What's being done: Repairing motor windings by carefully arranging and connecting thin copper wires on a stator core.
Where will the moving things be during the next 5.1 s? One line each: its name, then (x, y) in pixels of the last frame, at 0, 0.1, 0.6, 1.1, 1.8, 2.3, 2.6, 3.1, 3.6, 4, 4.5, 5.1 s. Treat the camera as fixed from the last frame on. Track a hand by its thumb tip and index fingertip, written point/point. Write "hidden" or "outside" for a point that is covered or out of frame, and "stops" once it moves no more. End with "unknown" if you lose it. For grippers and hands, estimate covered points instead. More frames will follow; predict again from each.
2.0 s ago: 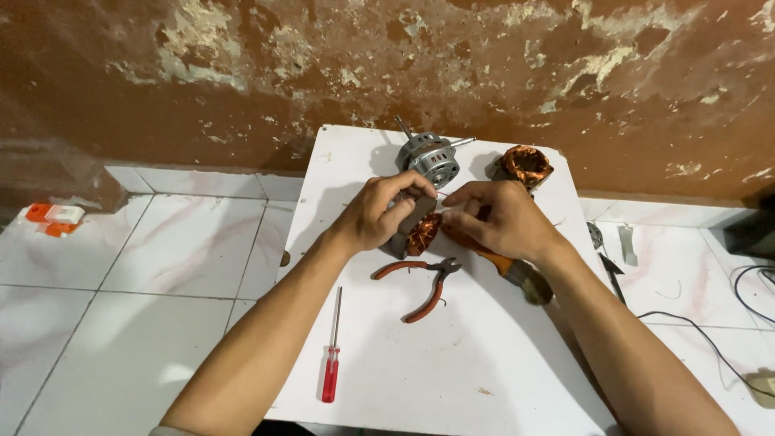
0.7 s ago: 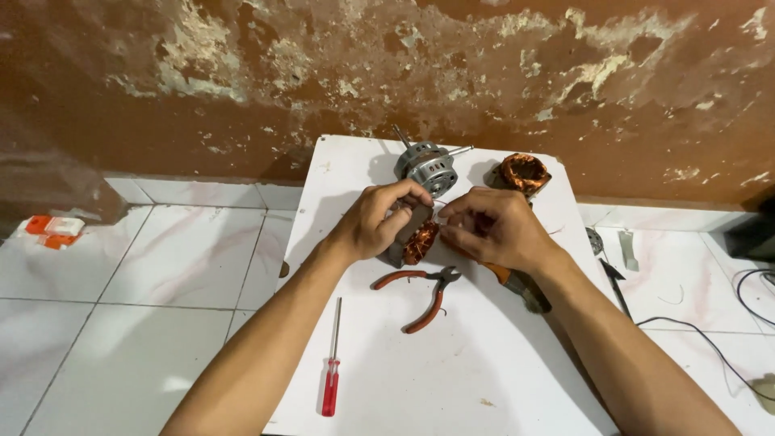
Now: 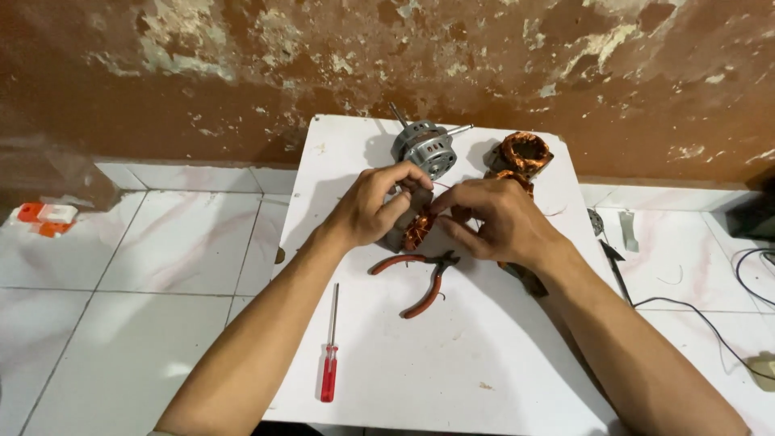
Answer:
stator core with copper windings: (411, 223) (410, 223) (412, 218) (420, 211) (426, 207) (413, 202) (413, 211) (417, 209) (421, 206) (416, 203) (418, 203) (419, 209)
left hand: (404, 199)/(426, 192) (406, 198)/(427, 190) (408, 201)/(425, 186) (430, 240)/(429, 186) (440, 236)/(431, 177) (425, 233)/(438, 167) (421, 240)/(439, 168) (419, 219)/(431, 167) (412, 207)/(425, 175) (404, 217)/(422, 173) (413, 217)/(422, 173) (423, 222)/(423, 180)
right hand: (441, 222)/(435, 214) (439, 217)/(432, 213) (441, 210)/(436, 207) (453, 196)/(453, 191) (432, 231)/(444, 204) (427, 225)/(425, 209) (435, 221)/(424, 212) (433, 218)/(423, 188) (453, 207)/(445, 195) (438, 224)/(434, 205) (440, 222)/(437, 209) (434, 225)/(434, 214)

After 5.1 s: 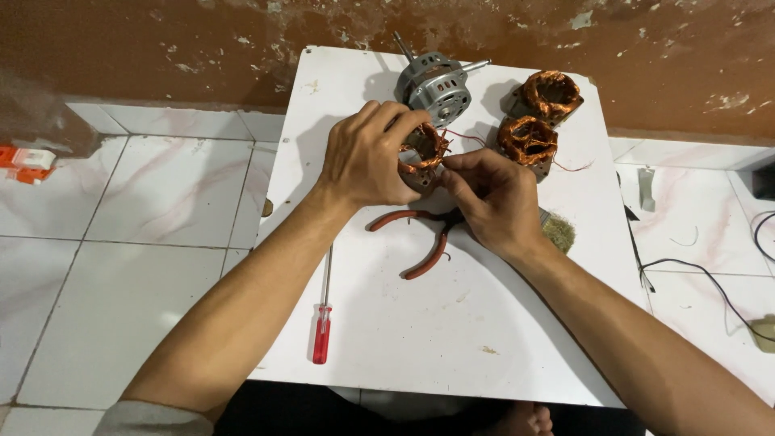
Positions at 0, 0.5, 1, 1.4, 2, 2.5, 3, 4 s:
right hand: (438, 174)/(439, 162) (440, 176)/(442, 168) (445, 178)/(446, 171) (448, 176)/(446, 166) (441, 177)/(442, 177) (438, 179)/(442, 180) (437, 181)/(444, 167) (443, 173)/(437, 171)

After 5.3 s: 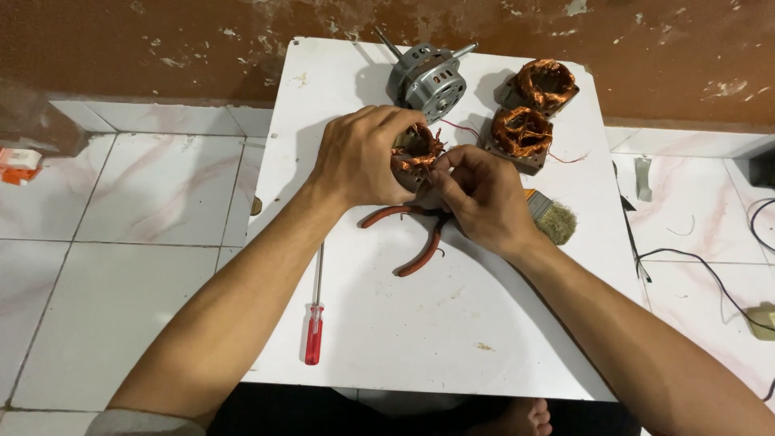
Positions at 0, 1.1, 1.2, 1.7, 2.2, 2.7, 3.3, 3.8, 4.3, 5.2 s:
left hand: (419, 180)/(424, 124) (422, 179)/(426, 124) (419, 179)/(426, 124) (427, 193)/(433, 132) (429, 193)/(432, 135) (437, 200)/(437, 138) (419, 171)/(431, 113) (418, 185)/(440, 122) (426, 182)/(435, 124) (419, 161)/(433, 113)
right hand: (432, 179)/(430, 177) (438, 170)/(434, 182) (439, 174)/(437, 182) (431, 172)/(432, 167) (438, 178)/(439, 164) (433, 168)/(436, 166) (449, 170)/(447, 185) (432, 177)/(440, 179) (450, 176)/(447, 163) (448, 178)/(451, 188)

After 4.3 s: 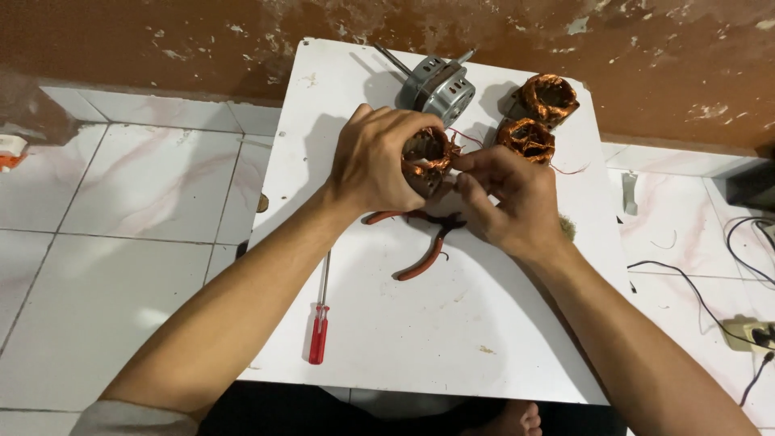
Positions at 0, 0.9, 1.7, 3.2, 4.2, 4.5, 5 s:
stator core with copper windings: (425, 159) (429, 159) (428, 157) (426, 157) (422, 183) (418, 178) (423, 173)
left hand: (429, 186)/(442, 129) (425, 165)/(443, 118) (457, 165)/(443, 113) (436, 181)/(444, 125) (439, 221)/(449, 162) (443, 221)/(441, 169) (442, 203)/(435, 180)
right hand: (456, 180)/(453, 168) (453, 182)/(456, 192) (460, 181)/(451, 185) (449, 183)/(457, 172) (450, 185)/(444, 170) (447, 187)/(439, 161) (433, 201)/(436, 147)

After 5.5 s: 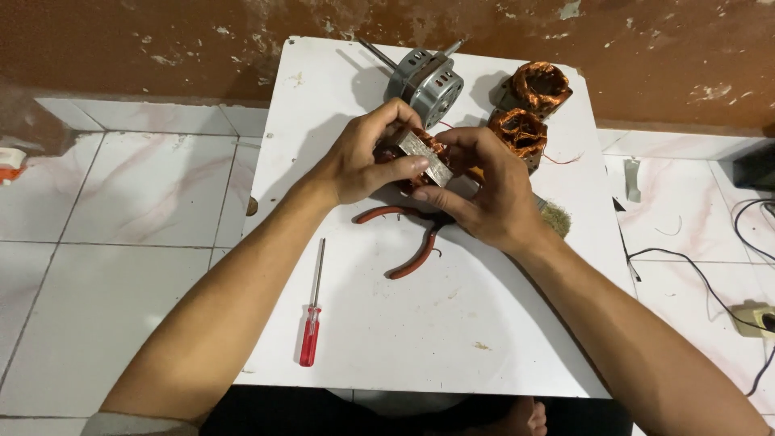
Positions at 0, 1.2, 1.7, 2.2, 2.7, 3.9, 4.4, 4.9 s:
stator core with copper windings: (419, 159) (417, 173) (414, 183) (411, 190) stops
left hand: (426, 170)/(418, 138) (423, 163)/(417, 155) (425, 185)/(399, 168) (420, 188)/(398, 172) stops
right hand: (409, 197)/(432, 138) (439, 171)/(437, 161) (438, 179)/(435, 189) (448, 179)/(439, 178) (441, 203)/(438, 192) (449, 206)/(449, 205) (464, 173)/(460, 178) (443, 195)/(435, 185)

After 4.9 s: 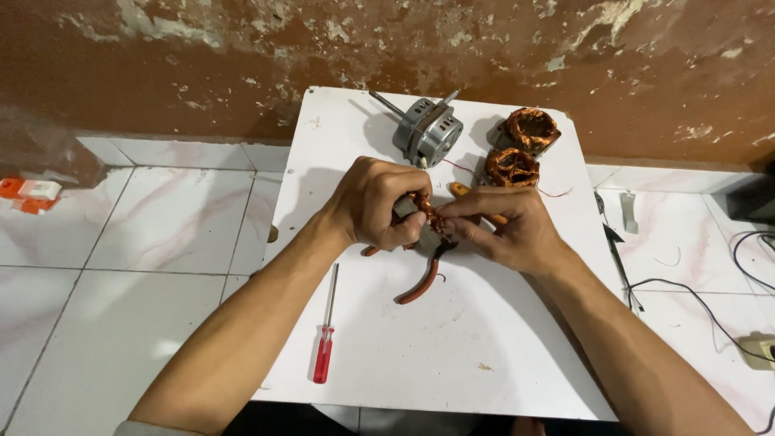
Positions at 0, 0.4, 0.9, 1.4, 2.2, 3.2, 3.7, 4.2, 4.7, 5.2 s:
right hand: (448, 226)/(441, 217) (447, 220)/(444, 219) (459, 221)/(453, 244) (443, 221)/(439, 223) (455, 222)/(451, 217) (447, 215)/(443, 223) (442, 216)/(444, 220) stops

